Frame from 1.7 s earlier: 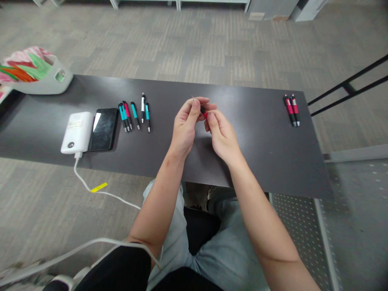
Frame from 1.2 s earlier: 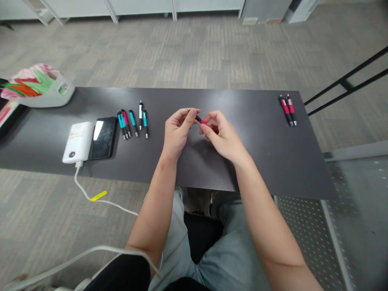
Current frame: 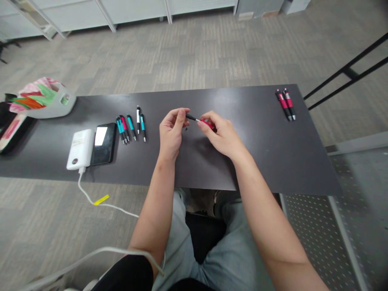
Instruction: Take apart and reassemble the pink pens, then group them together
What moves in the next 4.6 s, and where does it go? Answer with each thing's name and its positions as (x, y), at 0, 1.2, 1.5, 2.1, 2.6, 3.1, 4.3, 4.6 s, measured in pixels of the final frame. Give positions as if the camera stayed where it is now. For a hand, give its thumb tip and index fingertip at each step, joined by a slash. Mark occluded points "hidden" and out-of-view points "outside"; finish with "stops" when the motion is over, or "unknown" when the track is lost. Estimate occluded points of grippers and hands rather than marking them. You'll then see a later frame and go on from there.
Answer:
pink pen barrel: (208, 124) (232, 120) (231, 122) stops
black pen grip: (191, 117) (197, 130) (193, 128) stops
white ink refill: (198, 120) (213, 114) (212, 115) (210, 117) (210, 117) (209, 119) (210, 115) (208, 119)
left hand: (185, 103)/(187, 113) (205, 139)/(201, 126) (198, 134)/(201, 124) (197, 135)/(198, 123) (196, 135)/(199, 121) (197, 132)/(198, 120) (202, 130)/(204, 130) (203, 123)/(202, 115)
right hand: (193, 125)/(199, 125) (216, 117)/(219, 120) (213, 118)/(218, 122) (213, 120)/(217, 123) (212, 120)/(216, 123) (212, 122)/(216, 124) (215, 119)/(217, 122) (211, 121)/(214, 124)

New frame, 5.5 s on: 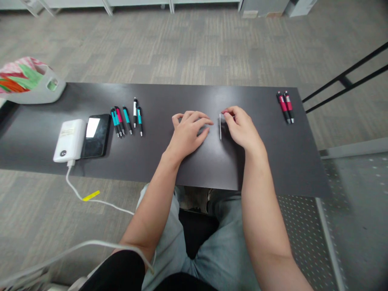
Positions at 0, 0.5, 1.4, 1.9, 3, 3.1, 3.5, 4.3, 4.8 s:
pink pen barrel: (232, 116) (224, 112) (215, 113) (235, 120) (232, 112) (234, 111) (228, 120) (223, 122) (221, 123)
white ink refill: (220, 127) (220, 132) (212, 128) (209, 130) (205, 128) stops
left hand: (207, 128)/(214, 127) (215, 131)/(218, 121) (213, 134)/(215, 123) (211, 135)/(215, 125) (192, 115)/(187, 96) (192, 115)/(186, 97) (189, 115)/(186, 102) (188, 113)/(183, 107) (186, 111)/(184, 109)
right hand: (224, 114)/(222, 116) (219, 112)/(218, 109) (209, 114)/(209, 110) (222, 117)/(224, 118) (228, 115)/(226, 112) (229, 115)/(225, 112) (218, 127)/(222, 121) (234, 115)/(234, 110) (218, 125)/(225, 127)

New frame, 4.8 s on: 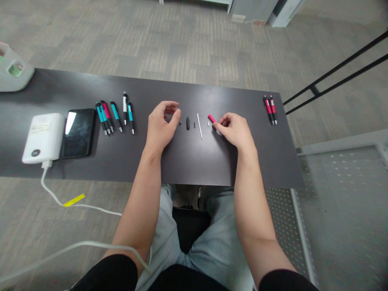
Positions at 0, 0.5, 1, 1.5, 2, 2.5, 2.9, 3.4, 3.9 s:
pink pen barrel: (214, 122) (226, 101) (237, 99) (205, 118) (203, 118) (189, 105) (171, 101) (186, 105) (192, 116)
white ink refill: (199, 126) (199, 126) (199, 126) (199, 126) (199, 126) (199, 126) (203, 122) (213, 131) (213, 115)
small white clicker piece: (209, 124) (209, 124) (210, 125) (190, 103) (197, 110) hidden hidden hidden hidden
left hand: (181, 109)/(179, 107) (205, 123)/(209, 119) (217, 125)/(210, 128) (191, 94)/(187, 99) (202, 106)/(194, 107) (193, 96)/(186, 96) (175, 92)/(169, 87) (192, 107)/(188, 102) (196, 117)/(199, 113)
right hand: (211, 125)/(218, 127) (221, 99)/(222, 107) (223, 98)/(222, 97) (204, 124)/(207, 122) (200, 123)/(203, 122) (200, 117)/(204, 114) (203, 132)/(208, 133) (221, 138)/(220, 139) (222, 119)/(225, 118)

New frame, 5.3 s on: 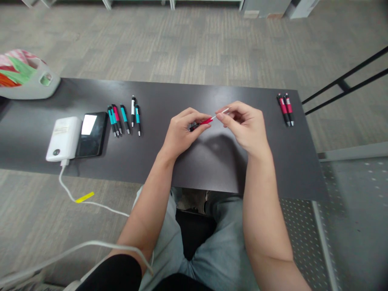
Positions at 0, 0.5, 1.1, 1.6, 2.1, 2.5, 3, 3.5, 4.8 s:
pink pen barrel: (202, 123) (202, 119) (200, 121) (197, 114) (182, 129) (179, 145) (182, 149) (183, 151) (176, 145)
black pen grip: (192, 126) (192, 126) (192, 126) (192, 126) (192, 126) (192, 126) (192, 126) (192, 126) (208, 132)
white ink refill: (220, 114) (219, 112) (219, 113) (210, 103) (195, 118) (193, 141) (199, 147) (198, 151) (189, 137)
small pen spring: (199, 127) (199, 127) (199, 127) (199, 127) (201, 127) (216, 140) (211, 147) (204, 152) (194, 133)
left hand: (211, 124)/(210, 120) (209, 119)/(212, 116) (208, 122)/(210, 117) (206, 116)/(203, 112) (189, 128)/(191, 125) (185, 146)/(189, 145) (188, 151)/(192, 150) (190, 154)/(194, 153) (183, 144)/(187, 143)
right hand: (213, 112)/(216, 115) (205, 122)/(211, 112) (204, 125)/(213, 118) (200, 122)/(204, 113) (201, 126)/(199, 124) (215, 138)/(221, 136) (210, 146)/(218, 145) (202, 151)/(210, 146) (210, 132)/(216, 135)

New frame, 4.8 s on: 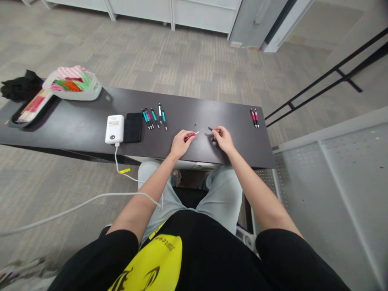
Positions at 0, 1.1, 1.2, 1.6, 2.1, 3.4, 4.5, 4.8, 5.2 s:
pink pen barrel: (189, 137) (193, 140) (192, 139) (194, 141) stops
black pen grip: (210, 129) (204, 140) stops
left hand: (193, 137)/(196, 136) (196, 142)/(199, 142) (197, 141)/(200, 141) (198, 143)/(201, 143) (198, 143)/(201, 142) (199, 144)/(202, 140) (198, 142)/(200, 144) stops
right hand: (211, 130)/(214, 132) (205, 140)/(208, 140) (203, 138)/(206, 140) (204, 135)/(210, 146) (205, 138)/(211, 147) (205, 138)/(208, 146) (202, 137)/(206, 146) (202, 142)/(202, 141) (201, 142)/(203, 142)

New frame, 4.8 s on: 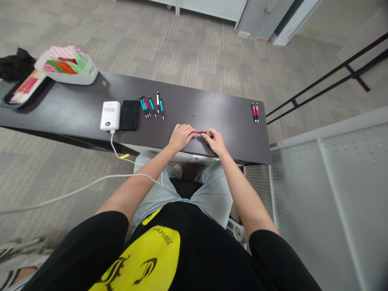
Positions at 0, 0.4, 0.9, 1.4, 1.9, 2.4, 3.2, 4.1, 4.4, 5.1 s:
pink pen barrel: (193, 133) (194, 133) (181, 123) (196, 102) (203, 99) (203, 100) stops
black pen grip: (201, 133) (200, 132) (189, 118) (205, 101) (211, 99) (211, 100) stops
silver pen tip: (193, 116) (193, 116) (206, 108) (218, 99) stops
left hand: (196, 134)/(198, 136) (196, 134)/(198, 136) (183, 123)/(185, 124) (199, 103)/(202, 102) (206, 100)/(209, 99) (203, 100)/(207, 98) (206, 103)/(209, 102) stops
right hand: (200, 134)/(200, 133) (199, 134)/(201, 134) (192, 117)/(193, 117) (216, 99)/(219, 101) (218, 98)/(219, 102) (218, 98)/(220, 100) (217, 96)/(217, 107) stops

